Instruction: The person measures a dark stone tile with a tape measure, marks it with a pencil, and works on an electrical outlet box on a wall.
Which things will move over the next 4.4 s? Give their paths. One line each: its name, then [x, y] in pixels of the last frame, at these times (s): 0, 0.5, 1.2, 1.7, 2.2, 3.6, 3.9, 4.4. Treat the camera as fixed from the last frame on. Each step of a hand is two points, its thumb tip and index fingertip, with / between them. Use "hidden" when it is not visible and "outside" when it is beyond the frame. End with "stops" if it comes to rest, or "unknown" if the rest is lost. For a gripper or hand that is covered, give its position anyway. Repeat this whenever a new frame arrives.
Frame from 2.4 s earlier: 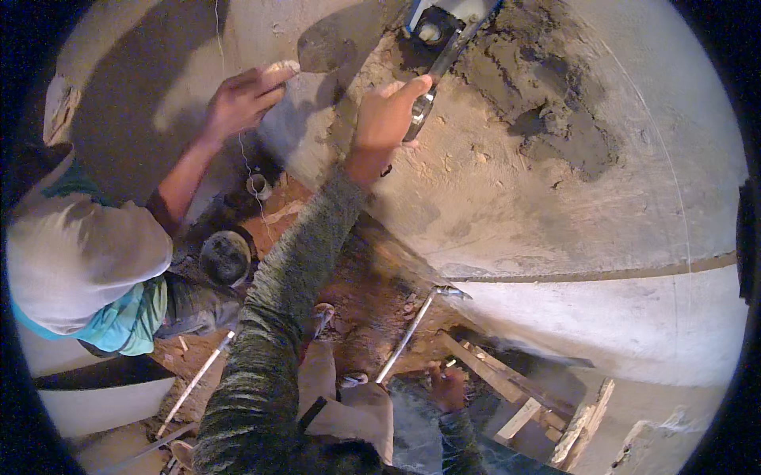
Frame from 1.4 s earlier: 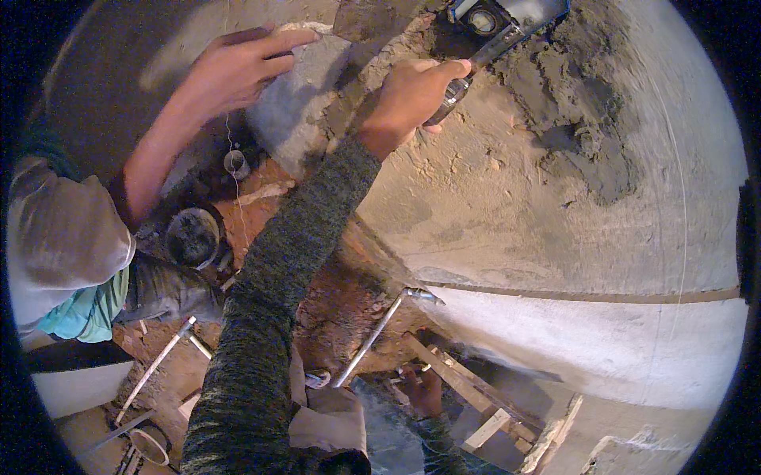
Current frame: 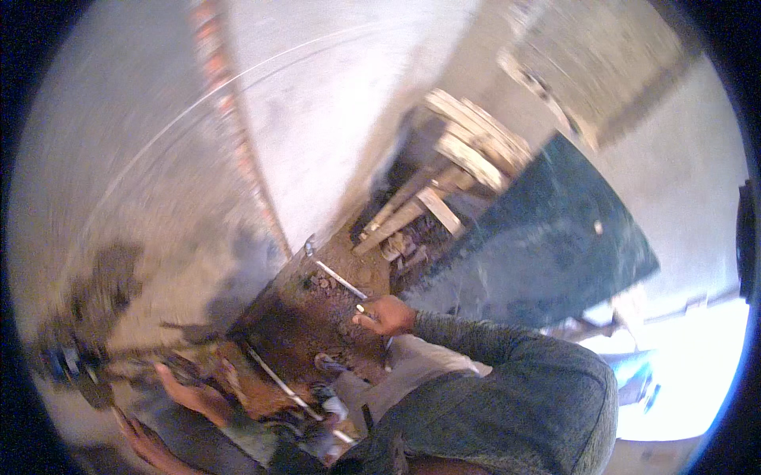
tape measure: [187, 374] [414, 295] [513, 234] [524, 185] [553, 163] [570, 160] [574, 166] [575, 166]
black pencil with white end: [367, 315] [519, 297] [564, 269] [545, 260] [537, 221] [540, 209] [542, 219] [541, 221]
left hand: [160, 369]/[161, 353] [415, 278]/[415, 284] [525, 221]/[517, 229] [535, 196]/[526, 185] [562, 174]/[569, 162] [572, 171]/[582, 164] stops
right hand: [357, 322]/[361, 317] [517, 287]/[506, 291] [565, 262]/[559, 260] [544, 251]/[539, 251] [541, 209]/[532, 205] [550, 202]/[541, 195] [553, 215]/[543, 206] [545, 207]/[545, 209]

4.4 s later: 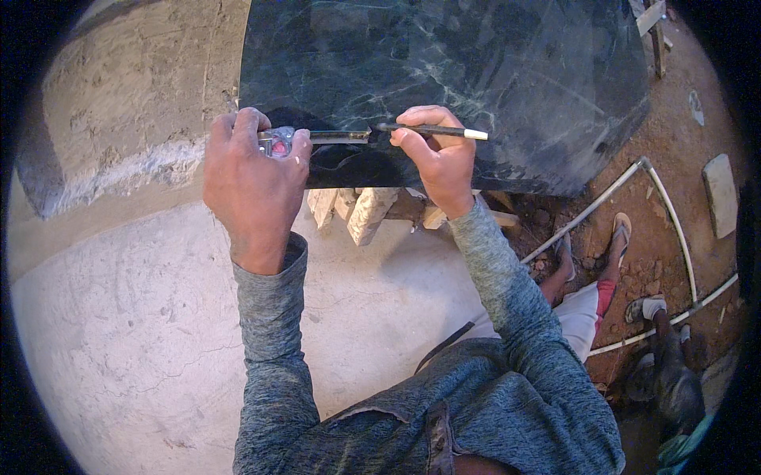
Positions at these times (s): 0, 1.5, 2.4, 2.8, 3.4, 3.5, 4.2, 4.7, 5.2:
tape measure: [279, 144] [278, 142] [277, 142] [265, 166] [254, 218] [255, 218] stops
black pencil with white end: [432, 129] [441, 118] [442, 113] [440, 119] [433, 132] [431, 134] [429, 138] [444, 121] [438, 105]
left hand: [297, 136]/[266, 127] [297, 135]/[266, 127] [292, 135]/[264, 128] [287, 156]/[255, 148] [278, 204]/[247, 181] [280, 204]/[247, 178] [284, 206]/[243, 171] stops
right hand: [400, 130]/[406, 123] [401, 118]/[408, 111] [404, 111]/[412, 104] [400, 119]/[408, 113] [398, 132]/[404, 127] [397, 134]/[403, 130] [395, 138]/[400, 136] [403, 120]/[410, 115] [395, 104]/[405, 97]

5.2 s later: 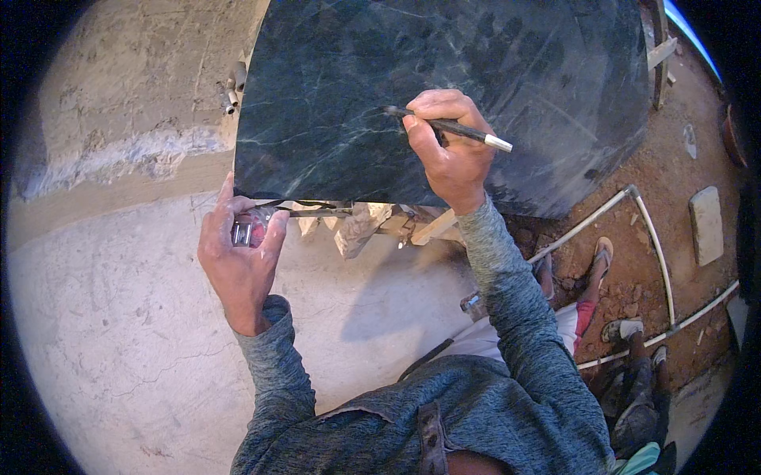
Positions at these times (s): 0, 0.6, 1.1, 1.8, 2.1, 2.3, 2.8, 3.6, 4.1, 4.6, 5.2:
black pencil with white end: [453, 127] [457, 129] [459, 132] [459, 134] [460, 133] [459, 133] [454, 140] [439, 161] [453, 148] [460, 135] [485, 176]
left hand: [280, 218]/[235, 175] [281, 217]/[235, 174] [281, 217]/[238, 177] [285, 214]/[239, 180] [284, 214]/[241, 180] [283, 214]/[243, 183] [285, 213]/[239, 179] [284, 213]/[237, 178] [286, 215]/[237, 178] [290, 213]/[246, 182] [280, 219]/[253, 202]
right hand: [408, 120]/[421, 114] [413, 122]/[425, 118] [417, 123]/[429, 119] [416, 125]/[428, 123] [417, 125]/[429, 121] [418, 124]/[429, 121] [415, 133]/[426, 131] [400, 156]/[409, 154] [412, 137]/[424, 135] [422, 126]/[435, 122] [451, 170]/[455, 169]

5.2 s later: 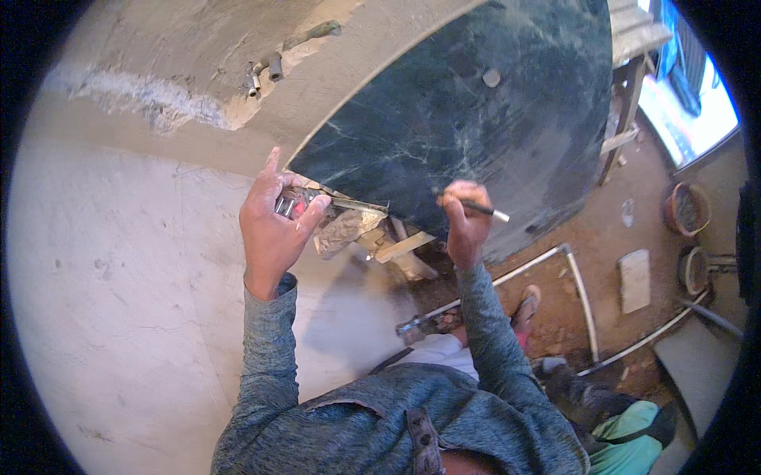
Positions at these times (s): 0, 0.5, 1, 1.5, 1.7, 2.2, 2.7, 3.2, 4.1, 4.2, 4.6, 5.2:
tape measure: [293, 205] [319, 298] [452, 377] [487, 406] [444, 427] [451, 469] outside outside [479, 402] [483, 383] [475, 398] [460, 420]
black pencil with white end: [472, 205] [485, 250] [514, 231] [478, 188] [486, 260] [428, 390] [419, 417] [429, 422] [509, 336] [519, 324] [510, 307] [423, 418]
left hand: [320, 199]/[295, 178] [309, 284]/[310, 282] [420, 377]/[434, 363] [457, 411]/[463, 396] [464, 422]/[465, 406] [463, 470]/[463, 459] outside outside [461, 397]/[469, 389] [471, 377]/[479, 369] [503, 320]/[507, 308] [446, 413]/[450, 402]
right hand: [448, 197]/[452, 196] [463, 256]/[464, 256] [498, 250]/[500, 248] [456, 212]/[451, 209] [466, 283]/[466, 281] [428, 407]/[431, 401] [418, 429]/[427, 422] [424, 433]/[436, 423] [497, 354]/[496, 347] [510, 340]/[503, 332] [507, 321]/[499, 318] [427, 431]/[426, 421]

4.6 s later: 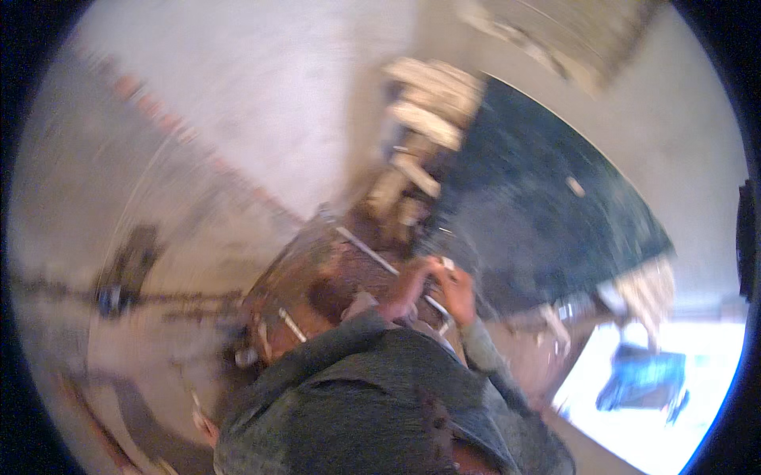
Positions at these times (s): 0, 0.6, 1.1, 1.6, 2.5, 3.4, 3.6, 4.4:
tape measure: [351, 280] [331, 277] [194, 302] [157, 298] [153, 290] stops
black pencil with white end: [448, 266] [335, 239] [160, 270] [114, 267] [117, 252] stops
left hand: [433, 267]/[440, 267] [331, 262]/[338, 262] [185, 288]/[197, 285] [148, 286]/[160, 284] [144, 281]/[152, 276] stops
right hand: [439, 268]/[434, 263] [321, 250]/[326, 245] [157, 285]/[165, 277] [112, 278]/[115, 273] [115, 267]/[114, 261] stops

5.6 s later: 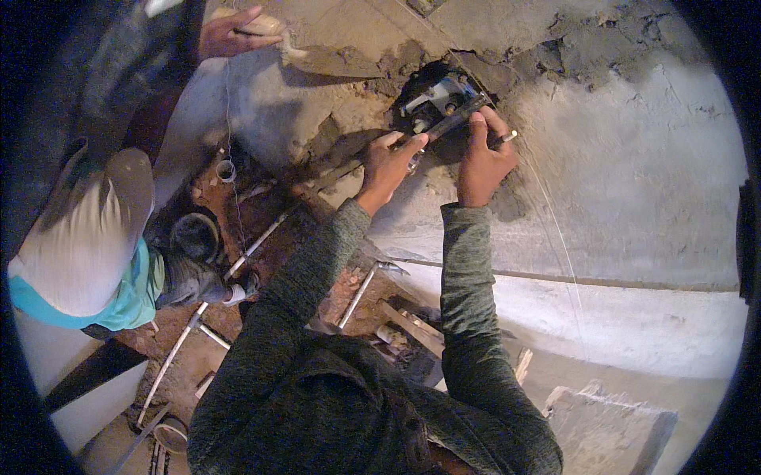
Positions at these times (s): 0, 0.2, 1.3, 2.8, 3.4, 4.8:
tape measure: [411, 157] [416, 158] [445, 389] [408, 405] [417, 396] [379, 344]
black pencil with white end: [504, 140] [509, 138] [436, 419] hidden [424, 397] hidden
black square plastic cover: hidden hidden hidden [513, 409] [499, 322] [399, 105]
left hand: [425, 138]/[419, 150] [427, 137]/[424, 145] [452, 386]/[447, 383] [508, 417]/[511, 411] [507, 318]/[506, 315] [390, 86]/[416, 89]
right hand: [478, 116]/[480, 111] [479, 116]/[485, 112] [443, 388]/[450, 380] [407, 404]/[411, 400] [416, 396]/[419, 387] [378, 344]/[375, 328]

